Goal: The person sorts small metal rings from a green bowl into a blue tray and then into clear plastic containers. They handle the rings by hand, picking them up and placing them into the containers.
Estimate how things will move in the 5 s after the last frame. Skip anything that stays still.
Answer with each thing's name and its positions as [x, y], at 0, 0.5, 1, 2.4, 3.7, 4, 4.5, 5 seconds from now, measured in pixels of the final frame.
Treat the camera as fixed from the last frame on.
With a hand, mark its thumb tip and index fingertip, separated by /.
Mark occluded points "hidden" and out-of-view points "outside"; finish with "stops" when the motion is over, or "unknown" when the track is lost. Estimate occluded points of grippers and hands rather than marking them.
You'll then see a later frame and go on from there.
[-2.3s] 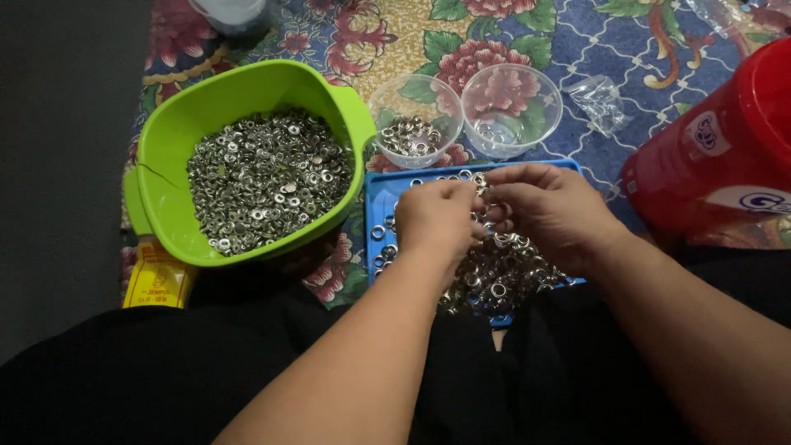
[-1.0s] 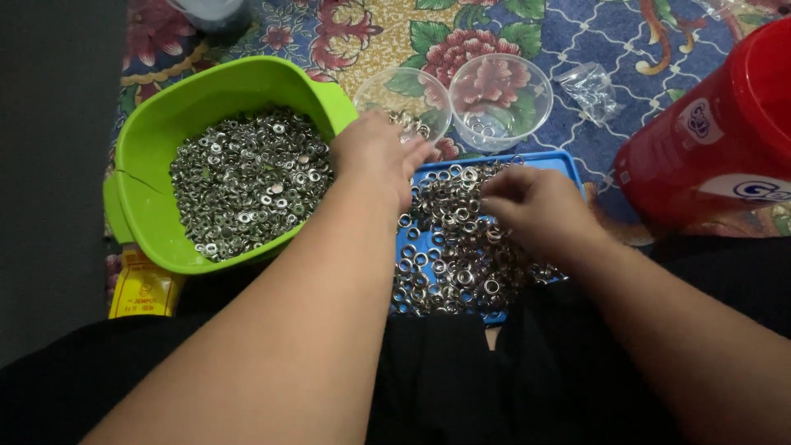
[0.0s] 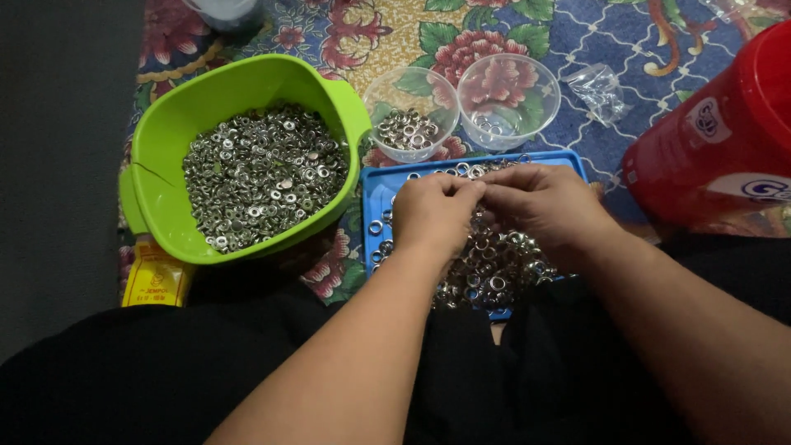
left hand: [478, 194]/[475, 197] [482, 202]/[479, 200] [472, 192]/[468, 195] [437, 173]/[438, 169] [446, 179]/[442, 174] [445, 181]/[446, 178] [431, 252]/[449, 248] [425, 246]/[433, 250]
right hand: [481, 193]/[479, 186] [486, 181]/[479, 177] [517, 125]/[513, 118] [478, 170]/[484, 151] [479, 160]/[474, 150] [448, 175]/[450, 172] [488, 172]/[487, 163] [481, 198]/[453, 180]

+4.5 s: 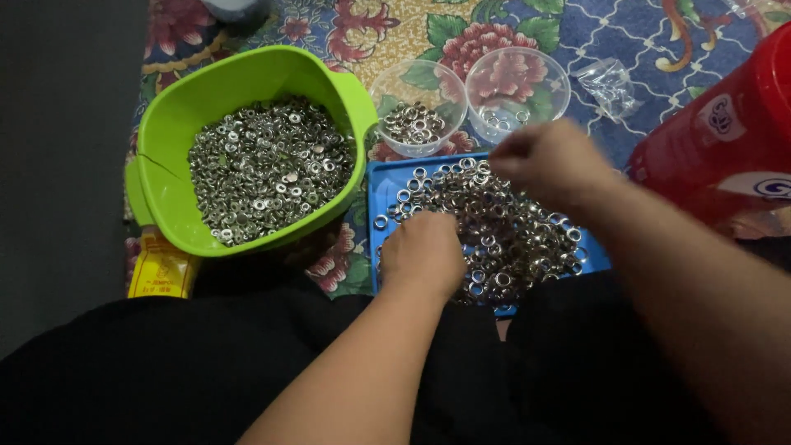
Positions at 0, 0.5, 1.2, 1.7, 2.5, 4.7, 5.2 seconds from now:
left hand: [437, 249]/[455, 245] [431, 242]/[439, 247] [447, 242]/[458, 246] [466, 210]/[472, 216] [421, 140]/[416, 133] [416, 156]/[407, 161] [422, 243]/[430, 246]
right hand: [495, 168]/[494, 159] [488, 195]/[460, 176] [492, 202]/[480, 204] [535, 120]/[533, 89] [514, 216]/[500, 210] [500, 227]/[489, 206] [506, 213]/[502, 214]

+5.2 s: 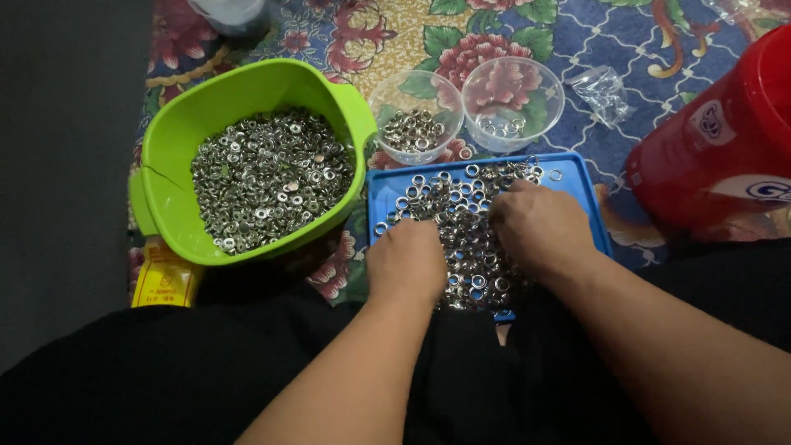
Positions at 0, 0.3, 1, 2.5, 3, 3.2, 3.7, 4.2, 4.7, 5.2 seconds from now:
small silver metal ring: hidden hidden [504, 152] [488, 173] [483, 176] [480, 180] [479, 185] [487, 173] [490, 184] [494, 174]
left hand: [420, 250]/[428, 253] [464, 217]/[459, 212] [471, 176]/[474, 174] [474, 188]/[472, 179] [464, 183]/[470, 172] [461, 185]/[464, 176] [470, 186]/[462, 182] [469, 154]/[465, 157] [413, 117]/[421, 123] [491, 187]/[479, 189]
right hand: [502, 220]/[498, 221] [484, 201]/[480, 196] [496, 165]/[496, 163] [490, 184]/[498, 171] [486, 183]/[491, 180] [485, 183]/[488, 182] [481, 188]/[481, 185] [489, 181]/[493, 168] [496, 182]/[504, 157] [497, 178]/[510, 169]

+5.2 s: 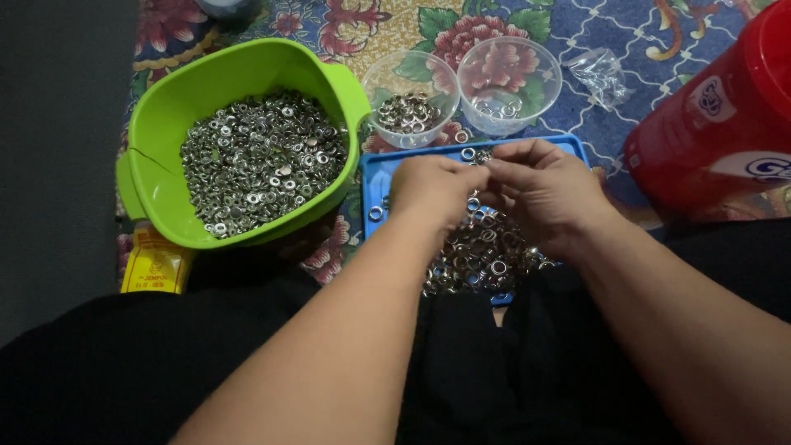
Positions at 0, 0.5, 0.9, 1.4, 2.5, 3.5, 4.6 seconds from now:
left hand: [481, 171]/[468, 174] [443, 150]/[426, 140] [465, 208]/[463, 202] [423, 127]/[425, 119] [476, 199]/[462, 195] [431, 146]/[447, 151] [474, 154]/[472, 161]
right hand: [486, 161]/[499, 152] [463, 242]/[462, 219] [470, 195]/[465, 187] [483, 160]/[497, 134] [474, 202]/[473, 183] [497, 159]/[506, 134] [479, 163]/[477, 142]

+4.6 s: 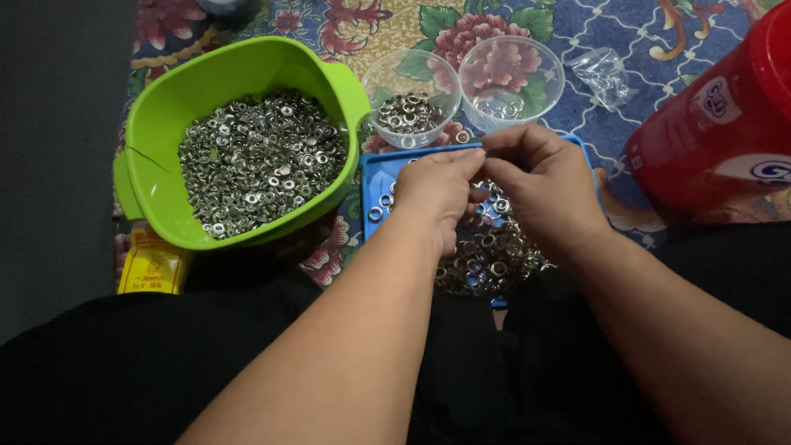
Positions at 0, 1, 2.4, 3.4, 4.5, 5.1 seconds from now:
left hand: [479, 153]/[476, 161] [446, 146]/[450, 129] [434, 172]/[410, 156] [437, 235]/[439, 236] [488, 157]/[487, 173] [432, 141]/[434, 147]
right hand: [484, 163]/[482, 141] [461, 176]/[462, 157] [435, 178]/[442, 172] [470, 241]/[472, 228] [483, 177]/[498, 166] [479, 242]/[471, 232]

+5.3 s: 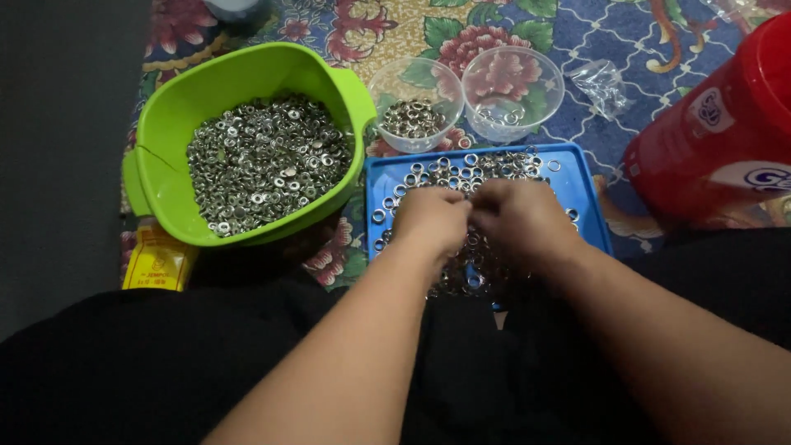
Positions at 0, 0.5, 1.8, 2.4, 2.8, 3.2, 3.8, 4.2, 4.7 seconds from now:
left hand: [468, 210]/[473, 208] [424, 155]/[438, 160] [454, 219]/[456, 211] [453, 213]/[460, 203] [450, 190]/[452, 192] [468, 150]/[461, 157] [445, 174]/[450, 165] [458, 183]/[437, 168] [461, 181]/[461, 178]
right hand: [475, 219]/[471, 210] [472, 230]/[468, 208] [509, 149]/[511, 138] [490, 225]/[484, 213] [472, 187]/[477, 193] [485, 160]/[490, 165] [535, 88]/[525, 104] [489, 183]/[486, 170] [472, 186]/[481, 168]

